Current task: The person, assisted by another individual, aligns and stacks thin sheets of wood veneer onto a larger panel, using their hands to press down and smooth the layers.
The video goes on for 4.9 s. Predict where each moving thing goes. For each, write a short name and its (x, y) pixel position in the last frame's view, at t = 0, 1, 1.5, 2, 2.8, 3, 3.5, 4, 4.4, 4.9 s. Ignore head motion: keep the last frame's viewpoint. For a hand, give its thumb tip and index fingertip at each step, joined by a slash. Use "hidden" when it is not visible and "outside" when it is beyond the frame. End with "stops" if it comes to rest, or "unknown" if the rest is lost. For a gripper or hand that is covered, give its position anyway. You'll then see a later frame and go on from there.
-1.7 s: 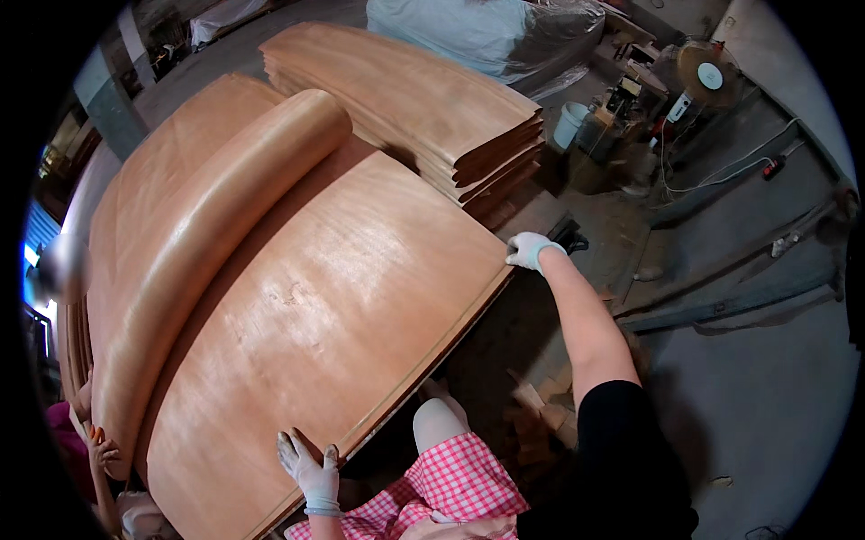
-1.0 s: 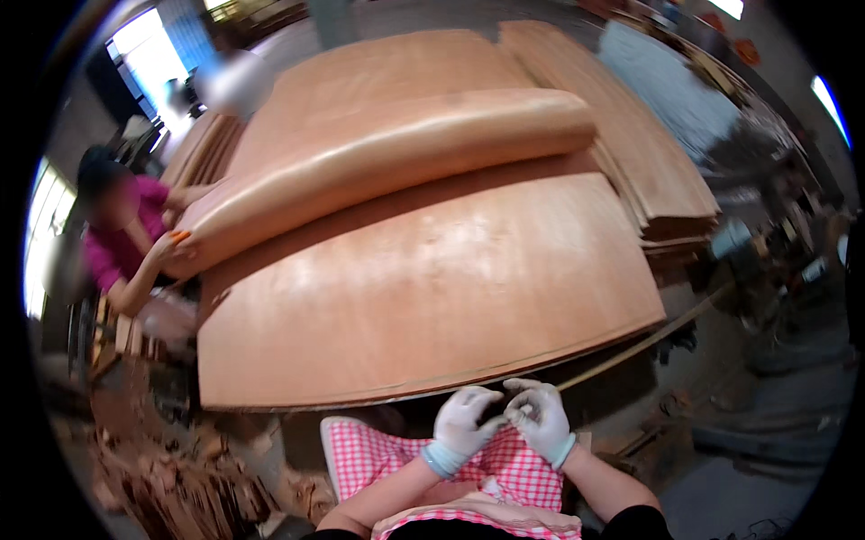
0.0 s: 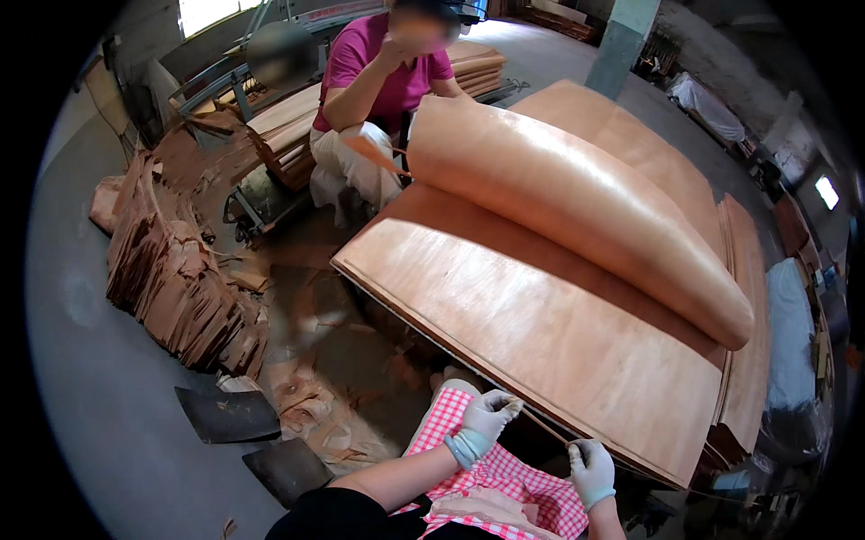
thin brown paper tape strip: (547, 427) (489, 378) (428, 277) (401, 250) (415, 251) (445, 226) (419, 289) (419, 322) (437, 345) (435, 339)
left hand: (516, 409)/(518, 400) (453, 346)/(447, 346) (401, 254)/(395, 256) (375, 230)/(368, 225) (389, 258)/(388, 241) (391, 257)/(388, 239) (397, 274)/(408, 278) (370, 276)/(368, 275) (351, 264)/(347, 264) (350, 261)/(342, 263)
right hand: (573, 449)/(573, 447) (526, 408)/(523, 413) (453, 293)/(450, 304) (423, 257)/(419, 266) (442, 251)/(444, 257) (460, 235)/(461, 242) (430, 292)/(428, 300) (472, 355)/(472, 365) (565, 427)/(564, 437) (574, 424)/(573, 433)

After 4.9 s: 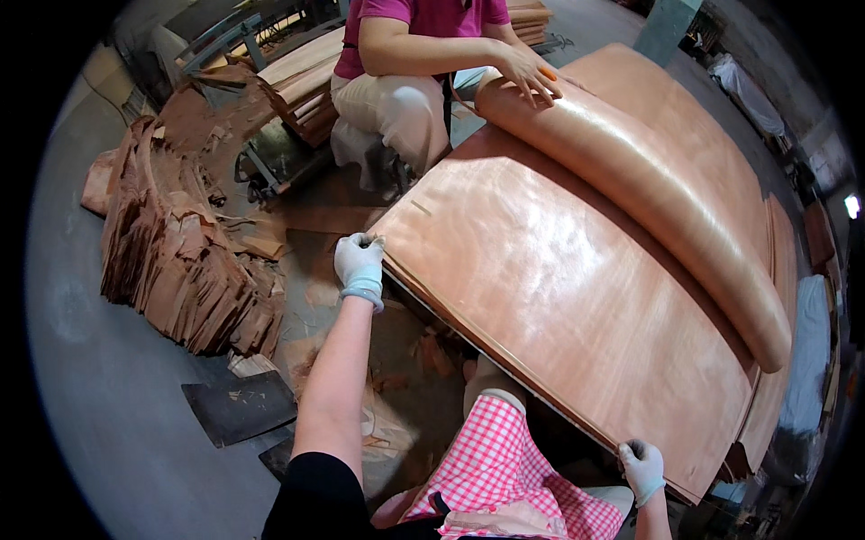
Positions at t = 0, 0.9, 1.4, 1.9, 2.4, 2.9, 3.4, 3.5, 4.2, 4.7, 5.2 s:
thin brown paper tape strip: (487, 348) (497, 356) (514, 369) (652, 473) (643, 467) (710, 530) (689, 522) (690, 527) (542, 398) (512, 367) (505, 357)
left hand: (382, 241)/(372, 243) (373, 239)/(363, 235) (366, 234)/(357, 228) (583, 414)/(592, 366) (551, 394)/(572, 348) (548, 394)/(572, 350) (605, 497)/(615, 479) (604, 505)/(613, 491) (450, 310)/(444, 309) (381, 243)/(373, 244) (379, 241)/(369, 242)
right hand: (621, 448)/(617, 456) (617, 443)/(618, 446) (608, 442)/(614, 449) (600, 436)/(601, 438) (681, 498)/(681, 495) (683, 508)/(681, 510) (615, 501)/(616, 496) (607, 507)/(607, 501) (627, 464)/(626, 463) (636, 455)/(637, 458) (621, 455)/(619, 457)

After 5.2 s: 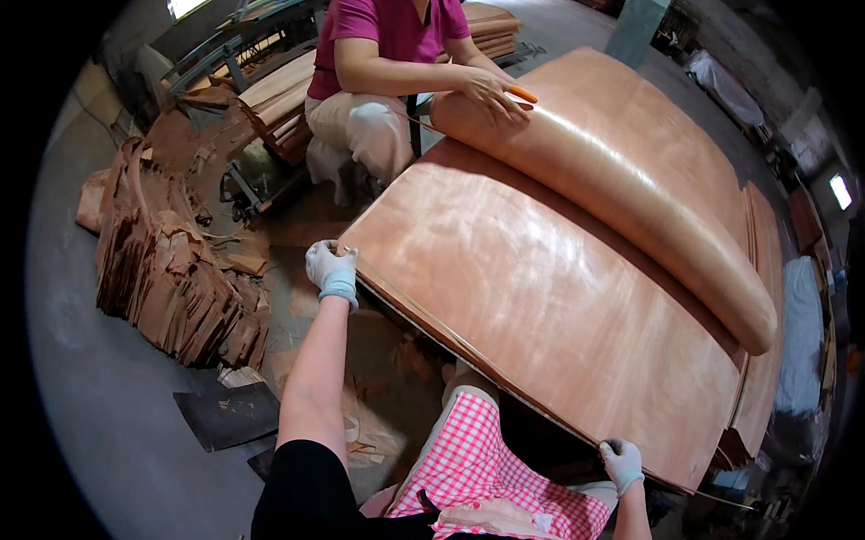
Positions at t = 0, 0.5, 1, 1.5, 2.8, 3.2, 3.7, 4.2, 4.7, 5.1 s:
thin brown paper tape strip: (473, 354) (491, 367) (519, 389) (653, 471) (682, 506) (662, 523) (657, 533) (559, 451) (478, 365) (467, 351)
left hand: (351, 251)/(342, 252) (348, 250)/(339, 246) (343, 242)/(334, 231) (575, 419)/(587, 376) (597, 485)/(607, 465) (573, 495)/(578, 482) (565, 488)/(565, 482) (519, 424)/(524, 422) (355, 253)/(348, 258) (350, 248)/(343, 253)
right hand: (603, 447)/(602, 449) (610, 445)/(615, 451) (598, 442)/(604, 448) (594, 437)/(594, 437) (612, 487)/(613, 487) (573, 493)/(580, 471) (566, 494)/(579, 472) (586, 476)/(585, 471) (607, 443)/(608, 445) (595, 430)/(597, 434)

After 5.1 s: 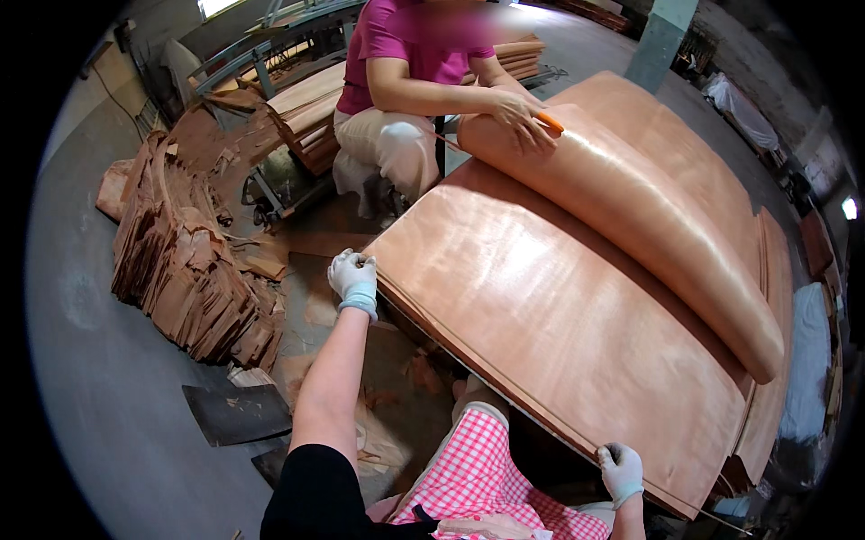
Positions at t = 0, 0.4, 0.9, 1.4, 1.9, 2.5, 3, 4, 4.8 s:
thin brown paper tape strip: (480, 367) (478, 365) (509, 387) (646, 484) (634, 475) (719, 530) (660, 513) (518, 396) (636, 477)
left hand: (371, 260)/(363, 264) (371, 259)/(361, 259) (373, 271)/(356, 254) (555, 407)/(565, 368) (570, 432)/(587, 388) (575, 470)/(584, 458) (587, 478)/(587, 473) (362, 259)/(341, 243) (585, 439)/(601, 394)
right hand: (600, 451)/(602, 455) (596, 449)/(594, 454) (616, 463)/(620, 468) (600, 455)/(604, 459) (667, 500)/(666, 496) (675, 507)/(672, 509) (602, 487)/(603, 471) (621, 471)/(626, 480) (667, 501)/(666, 498)

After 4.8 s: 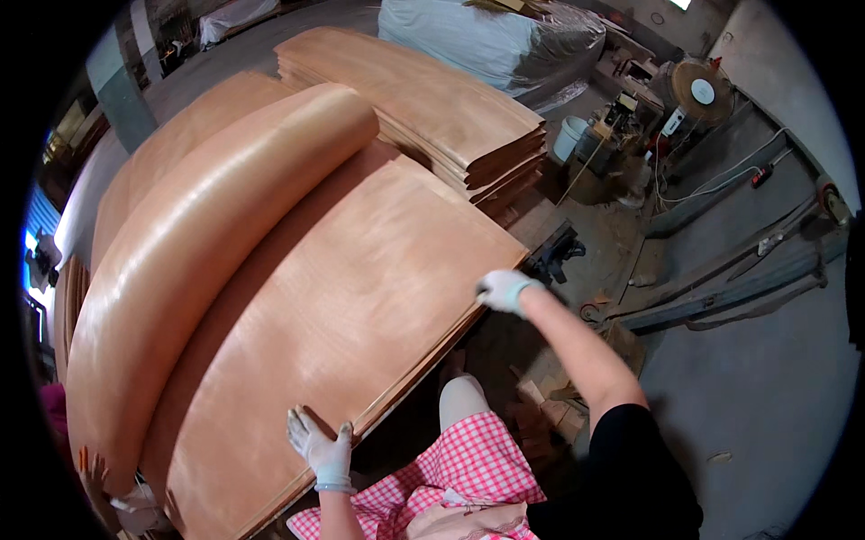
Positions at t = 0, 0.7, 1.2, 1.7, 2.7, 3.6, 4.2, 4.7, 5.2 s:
thin brown paper tape strip: (419, 360) (531, 256) (319, 484) (272, 501) (471, 308) (510, 297) (344, 490) (276, 506) (281, 495)
left hand: (348, 426)/(296, 407) (391, 435)/(370, 424) (290, 505)/(285, 508) outside (348, 426)/(293, 411) (383, 440)/(362, 432) (325, 500)/(323, 502) (212, 538)/outside outside
right hand: (481, 301)/(481, 295) (451, 359)/(455, 353) (362, 466)/(359, 451) (396, 388)/(407, 376) (414, 370)/(416, 362) (450, 369)/(448, 363) (365, 485)/(361, 476) (389, 396)/(396, 387) (393, 396)/(402, 382)

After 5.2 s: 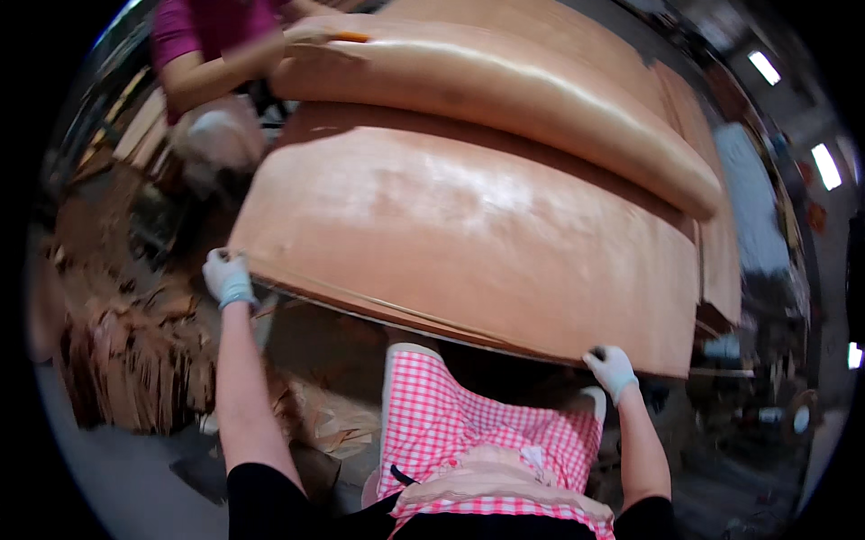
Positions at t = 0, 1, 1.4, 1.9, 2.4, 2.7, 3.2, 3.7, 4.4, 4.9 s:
thin brown paper tape strip: (412, 315) (597, 356) (612, 363) (682, 382) (644, 403) (525, 378) (425, 333) (381, 313) (431, 322) (638, 363)
left hand: (235, 253)/(228, 256) (526, 337)/(520, 283) (520, 339)/(519, 285) (586, 398)/(587, 379) (541, 393)/(538, 388) (489, 367)/(487, 365) (263, 271)/(256, 278) (235, 254)/(229, 261) (229, 253)/(193, 259) (533, 341)/(525, 292)
right hand: (582, 355)/(588, 353) (635, 362)/(633, 359) (667, 371)/(666, 373) (599, 393)/(599, 388) (551, 398)/(549, 367) (564, 393)/(563, 389) (595, 362)/(598, 361) (556, 353)/(560, 359) (571, 353)/(579, 358) (555, 348)/(557, 348)

